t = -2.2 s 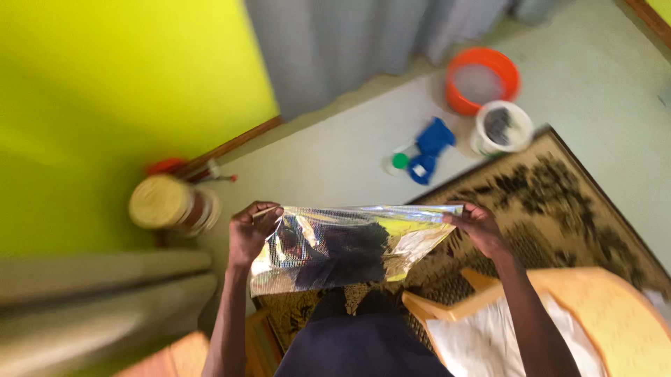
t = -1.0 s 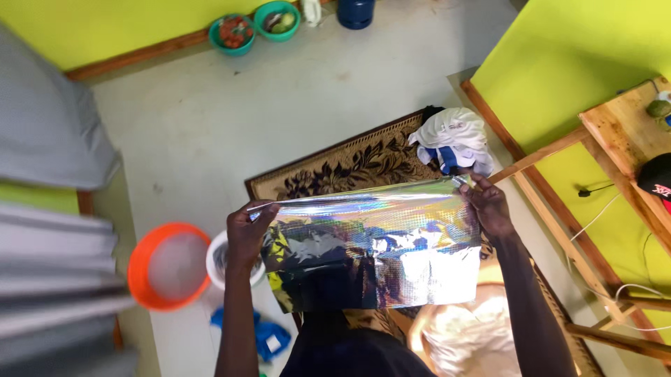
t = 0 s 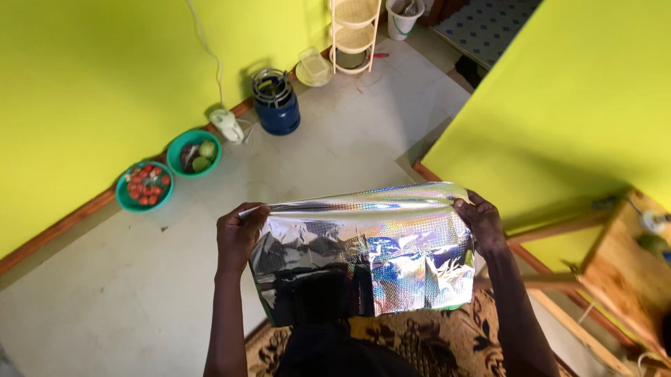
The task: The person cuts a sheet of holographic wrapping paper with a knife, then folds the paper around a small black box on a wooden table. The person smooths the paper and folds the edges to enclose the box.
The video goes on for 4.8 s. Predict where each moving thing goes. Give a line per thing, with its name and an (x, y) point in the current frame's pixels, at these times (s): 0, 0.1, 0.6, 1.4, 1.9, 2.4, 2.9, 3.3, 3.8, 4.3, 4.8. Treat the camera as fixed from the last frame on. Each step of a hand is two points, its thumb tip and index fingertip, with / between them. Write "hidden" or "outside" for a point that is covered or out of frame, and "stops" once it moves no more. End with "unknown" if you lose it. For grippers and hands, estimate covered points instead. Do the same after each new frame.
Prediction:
holographic wrapping paper sheet: (363, 253) (361, 220) (360, 91) outside outside outside outside outside outside outside outside
left hand: (266, 210)/(269, 208) (267, 175)/(269, 171) (294, 32)/(296, 29) outside outside outside outside outside outside outside outside
right hand: (457, 203)/(455, 189) (449, 176)/(451, 155) (447, 75)/(442, 78) outside outside outside outside outside outside outside outside

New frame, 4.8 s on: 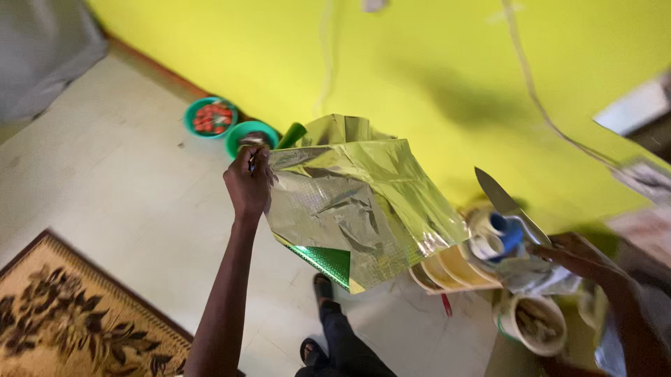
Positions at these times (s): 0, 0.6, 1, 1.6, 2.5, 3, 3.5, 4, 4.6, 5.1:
holographic wrapping paper sheet: (356, 204) (172, 220) (20, 289) outside outside outside hidden hidden hidden hidden
steel kitchen knife: (512, 207) (189, 99) outside outside outside outside hidden hidden hidden hidden
light grey cloth: (537, 275) (253, 154) (65, 194) outside outside outside outside hidden hidden hidden
left hand: (265, 149)/(268, 152) (26, 225)/(19, 216) outside outside outside outside unknown
right hand: (521, 251)/(532, 254) (228, 138)/(229, 138) (16, 197)/(21, 194) outside outside outside unknown

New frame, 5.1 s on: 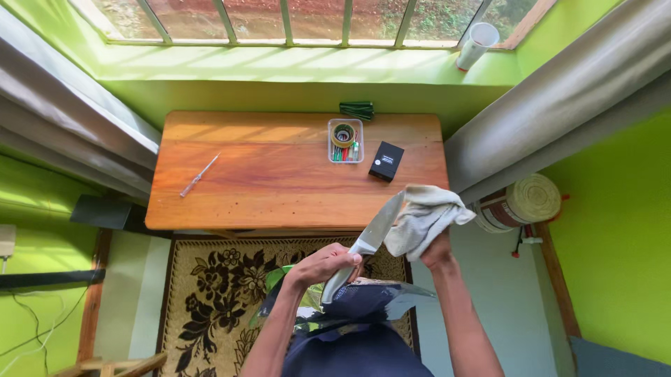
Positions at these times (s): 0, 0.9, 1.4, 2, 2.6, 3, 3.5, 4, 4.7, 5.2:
holographic wrapping paper sheet: (341, 298) (262, 191) (246, 186) (255, 178) (274, 195) (272, 193) (261, 188) (249, 168) (219, 181) (257, 211)
steel kitchen knife: (367, 241) (331, 170) (192, 117) (168, 126) (193, 184) (172, 138) (167, 58) (192, 174) (177, 183) (143, 214)
light grey cloth: (425, 218) (454, 155) (422, 157) stops
clear-handled tester screwdriver: (199, 176) (199, 176) hidden hidden hidden (146, 86) (122, 0) outside stops
left hand: (358, 259)/(351, 280) (326, 181)/(316, 195) (204, 131)/(209, 144) (164, 141)/(167, 142) (190, 189)/(184, 194) (166, 148)/(161, 146) (152, 70)/(147, 62) (189, 188)/(190, 199) (199, 195)/(206, 197) (159, 225)/(163, 230)
right hand: (444, 205)/(420, 196) (443, 150)/(442, 164) (312, 195)/(322, 180) (316, 144)/(325, 135) (281, 226)/(284, 237) (285, 225)/(284, 236) (280, 218)/(276, 229) (270, 190)/(270, 198) (198, 151)/(194, 149) (294, 251)/(299, 258)

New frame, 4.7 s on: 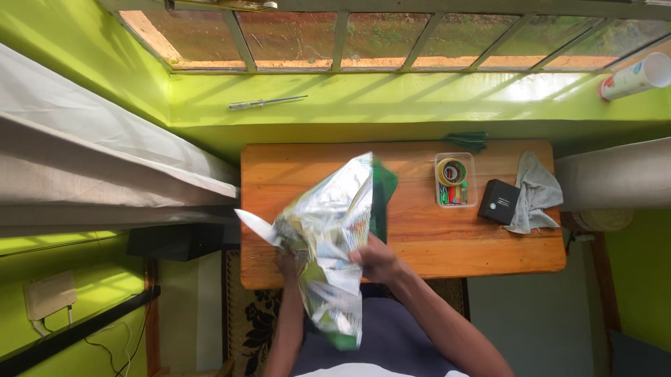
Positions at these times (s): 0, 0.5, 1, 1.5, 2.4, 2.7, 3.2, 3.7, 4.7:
holographic wrapping paper sheet: (333, 246) (363, 264) (331, 220) (326, 219) (328, 224) (326, 226) (318, 223) (327, 210) (327, 210)
steel kitchen knife: (262, 228) (236, 270) (226, 250) (342, 233) (333, 279) (329, 284) (327, 272) (337, 240) (336, 254)
clear-handled tester screwdriver: (265, 102) (265, 102) hidden hidden hidden (350, 182) (361, 162) (440, 229) (448, 219)
left hand: (289, 241)/(294, 241) (256, 283)/(258, 284) (244, 264)/(234, 262) (327, 246)/(327, 227) (319, 289)/(322, 267) (309, 298)/(316, 274) (312, 290)/(312, 266) (325, 256)/(323, 237) (320, 266)/(322, 247)
right hand: (358, 257)/(331, 235) (419, 318)/(420, 323) (373, 303)/(373, 314) (350, 324)/(346, 338) (402, 232)/(404, 236) (362, 185)/(359, 176) (384, 168)/(385, 164) (457, 250)/(460, 249) (396, 261)/(392, 222)

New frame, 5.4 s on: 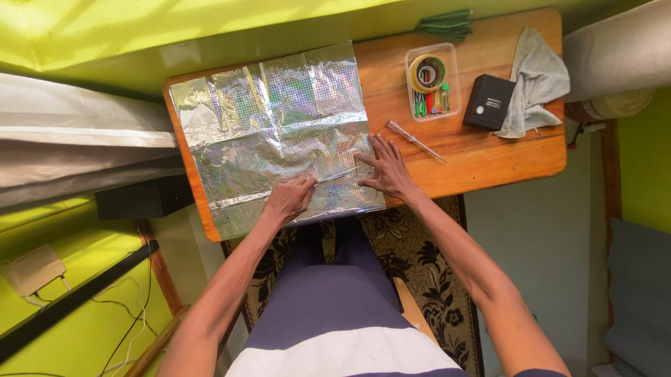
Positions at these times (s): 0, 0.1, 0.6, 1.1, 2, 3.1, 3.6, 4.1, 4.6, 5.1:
steel kitchen knife: (327, 178) (327, 180) (329, 182) (326, 183) (322, 182) (305, 176) (303, 176) (305, 189) (280, 194) (265, 201)
left hand: (312, 188)/(312, 178) (309, 189)/(310, 181) (310, 193)/(310, 186) (311, 192)/(311, 185) (308, 190)/(306, 186) (292, 195)/(290, 191) (287, 196)/(284, 191) (282, 198)/(277, 195) (259, 204)/(257, 196) (242, 207)/(241, 198)
right hand: (358, 185)/(354, 153) (359, 186)/(355, 153) (355, 187)/(352, 155) (349, 193)/(340, 162) stops

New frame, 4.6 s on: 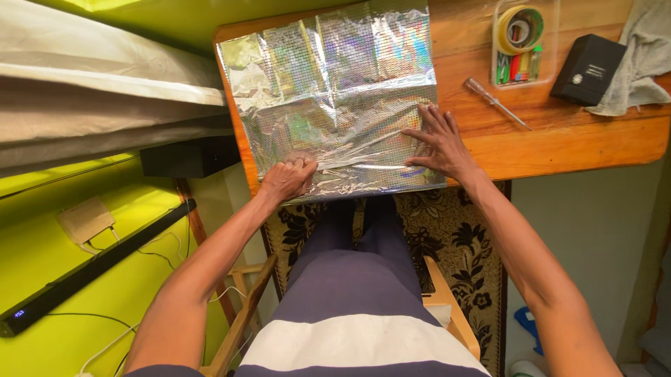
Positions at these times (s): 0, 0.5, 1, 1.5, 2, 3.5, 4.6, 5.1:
holographic wrapping paper sheet: (331, 103) (336, 106) (336, 105) (336, 104) (336, 106) (341, 120) (332, 106) (333, 106)
steel kitchen knife: (330, 163) (313, 169) (299, 170) (272, 175) (241, 187) (282, 135) (337, 103) (337, 101)
left hand: (307, 172)/(306, 163) (290, 174)/(289, 165) (279, 181)/(283, 165) (250, 189)/(252, 177) (214, 205)/(212, 195) (274, 158)/(257, 149) (327, 138)/(329, 88) (328, 136)/(331, 87)
right hand: (406, 166)/(402, 131) (406, 169)/(401, 133) (405, 169)/(401, 133) (407, 167)/(402, 132) (406, 169)/(401, 133) (287, 239)/(264, 211) (321, 215)/(304, 185) (322, 215)/(306, 186)

